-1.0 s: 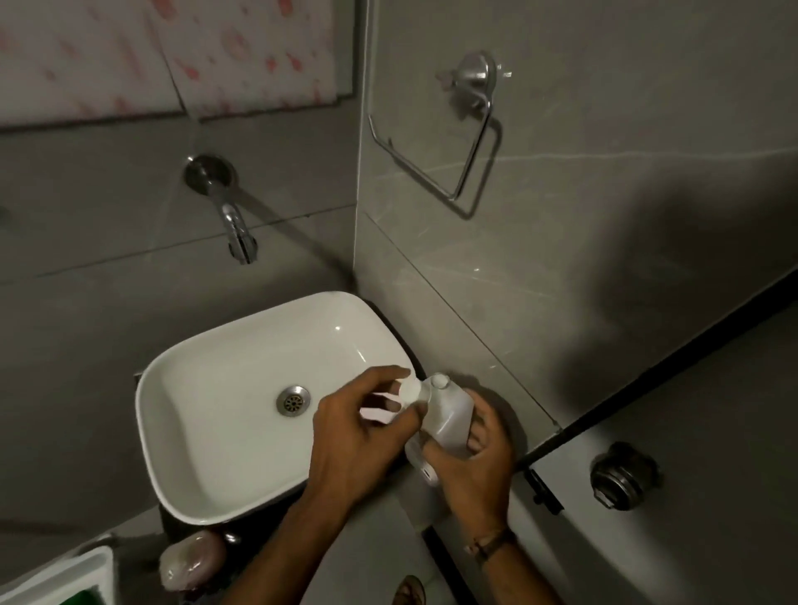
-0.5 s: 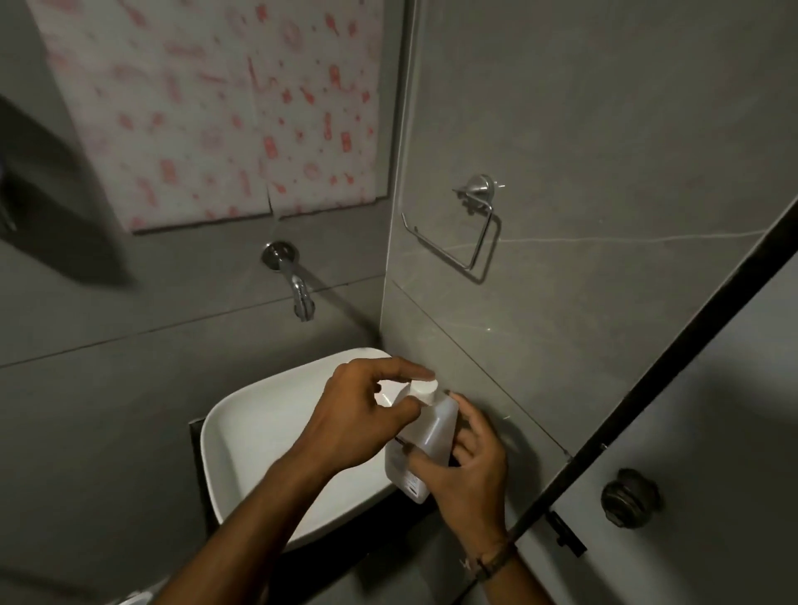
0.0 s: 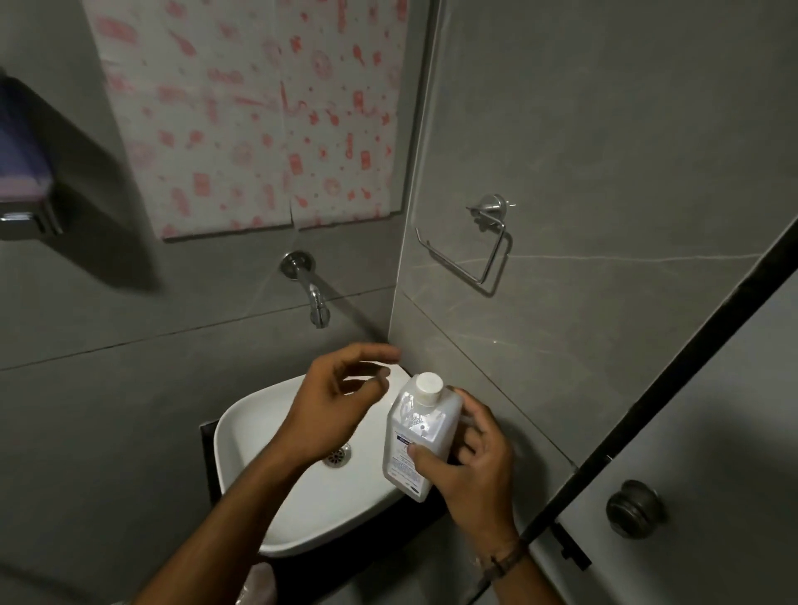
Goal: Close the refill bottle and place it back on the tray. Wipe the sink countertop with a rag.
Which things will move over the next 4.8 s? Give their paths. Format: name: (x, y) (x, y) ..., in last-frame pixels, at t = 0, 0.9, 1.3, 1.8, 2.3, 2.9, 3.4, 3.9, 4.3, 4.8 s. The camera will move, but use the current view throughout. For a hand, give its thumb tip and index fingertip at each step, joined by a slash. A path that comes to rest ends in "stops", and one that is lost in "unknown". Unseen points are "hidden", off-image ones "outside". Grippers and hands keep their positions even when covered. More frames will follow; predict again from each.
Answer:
translucent white refill bottle: (419, 439) (329, 453) outside outside outside outside stops
small white bottle cap: (428, 385) (326, 397) outside outside outside stops
left hand: (389, 378)/(399, 356) (337, 423)/(323, 364) outside outside outside outside outside outside outside outside
right hand: (404, 454)/(442, 397) (329, 466)/(338, 392) outside/(39, 593) outside outside outside outside outside outside outside

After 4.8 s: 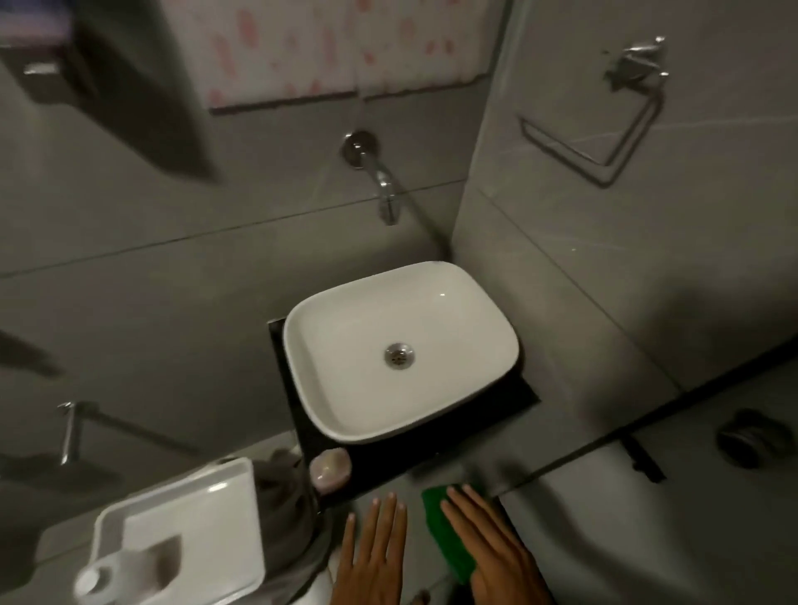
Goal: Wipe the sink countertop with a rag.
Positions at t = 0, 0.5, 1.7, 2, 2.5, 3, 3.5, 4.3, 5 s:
green rag: (449, 529) (514, 401) (468, 427) (459, 432) (434, 445) (443, 439) (491, 408) (507, 403) (380, 585)
left hand: (415, 580)/(391, 530) (478, 429)/(477, 378) (449, 425)/(469, 391) (435, 417)/(459, 394) (436, 415)/(459, 396) (442, 413)/(463, 393) (465, 407)/(480, 379) (467, 409)/(470, 374) outside
right hand: (457, 553)/(420, 516) (537, 419)/(525, 381) (451, 457)/(443, 422) (464, 447)/(452, 423) (430, 477)/(414, 443) (445, 474)/(427, 439) (502, 419)/(488, 389) (521, 412)/(501, 386) outside/(367, 600)

